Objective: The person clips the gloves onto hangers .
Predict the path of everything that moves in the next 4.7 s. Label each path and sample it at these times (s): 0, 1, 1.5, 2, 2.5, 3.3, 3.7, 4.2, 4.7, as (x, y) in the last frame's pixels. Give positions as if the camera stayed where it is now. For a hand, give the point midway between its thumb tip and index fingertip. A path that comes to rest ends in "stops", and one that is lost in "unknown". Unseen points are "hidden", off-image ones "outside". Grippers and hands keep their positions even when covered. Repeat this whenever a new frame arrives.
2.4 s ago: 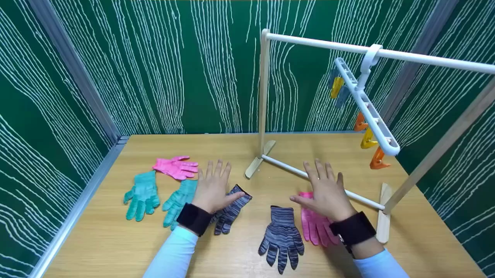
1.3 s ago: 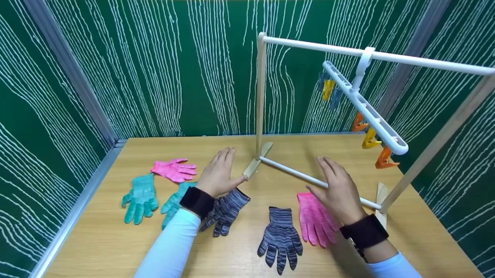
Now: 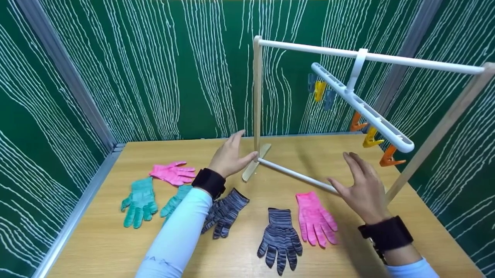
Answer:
left hand: (261, 140) (268, 133) (270, 124) (269, 121) (267, 117) (267, 113) stops
right hand: (347, 165) (376, 162) (390, 160) (400, 158) (415, 156) (431, 156) (426, 157) (420, 159) (415, 168)

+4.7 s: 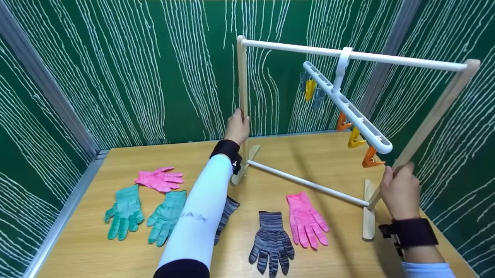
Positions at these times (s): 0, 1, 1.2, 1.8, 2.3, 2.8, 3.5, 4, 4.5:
wooden rack with white rails: (326, 52) (325, 52) (324, 52) (320, 52) (312, 50) (302, 49) (284, 49) (272, 50) (261, 51)
pale blue hanger with colored clips: (338, 97) (339, 98) (337, 97) (332, 97) (324, 95) (314, 93) (294, 93) (284, 94) (276, 95)
left hand: (256, 112) (257, 115) (256, 116) (252, 119) (246, 120) (238, 121) (221, 123) (209, 126) (201, 129)
right hand: (403, 165) (405, 164) (404, 162) (399, 157) (391, 151) (381, 146) (360, 140) (349, 136) (340, 136)

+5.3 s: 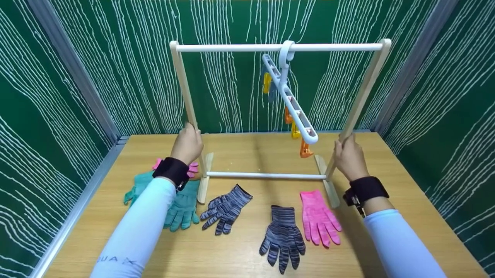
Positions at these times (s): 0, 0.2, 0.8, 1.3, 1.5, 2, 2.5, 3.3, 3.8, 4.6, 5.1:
right hand: (350, 135) (348, 135) (348, 136) (348, 136) (348, 135) (348, 137) (346, 145) (347, 170) (338, 183) (328, 199) (325, 203)

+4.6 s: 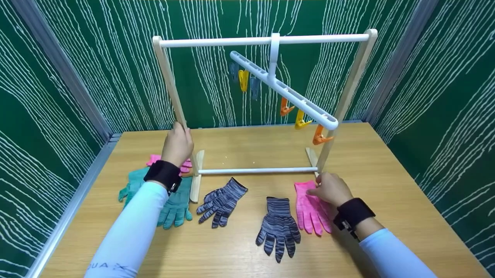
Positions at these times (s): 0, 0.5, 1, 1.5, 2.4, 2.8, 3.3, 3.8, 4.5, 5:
left hand: (197, 126) (197, 125) (197, 125) (197, 124) (195, 120) (192, 114) (201, 113) (233, 117) (250, 124) (264, 129)

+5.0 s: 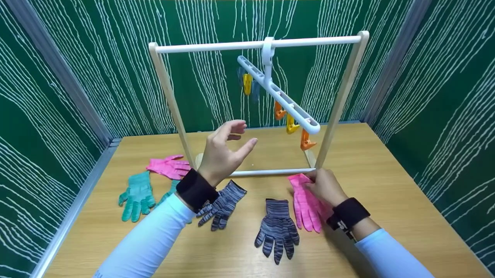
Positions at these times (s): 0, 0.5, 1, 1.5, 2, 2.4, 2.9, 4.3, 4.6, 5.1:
pink glove: (306, 203) (307, 199) (306, 194) (305, 189) (304, 186) (304, 183) (305, 183) (299, 182) (298, 181) (294, 181)
left hand: (261, 132) (272, 135) (283, 139) (294, 141) (301, 142) (305, 142) (310, 142) (305, 141) (303, 140) (300, 139)
right hand: (314, 183) (315, 179) (313, 174) (313, 170) (312, 167) (312, 165) (313, 164) (309, 163) stops

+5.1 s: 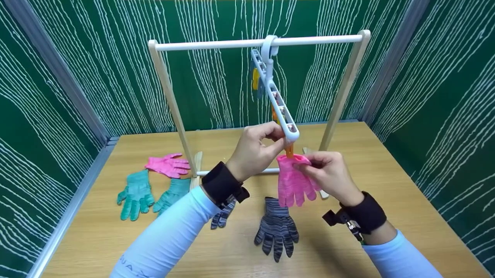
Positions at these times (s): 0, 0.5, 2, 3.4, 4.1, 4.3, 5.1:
left hand: (300, 137) (300, 137) (302, 141) (303, 145) (293, 140) (289, 136) (288, 123)

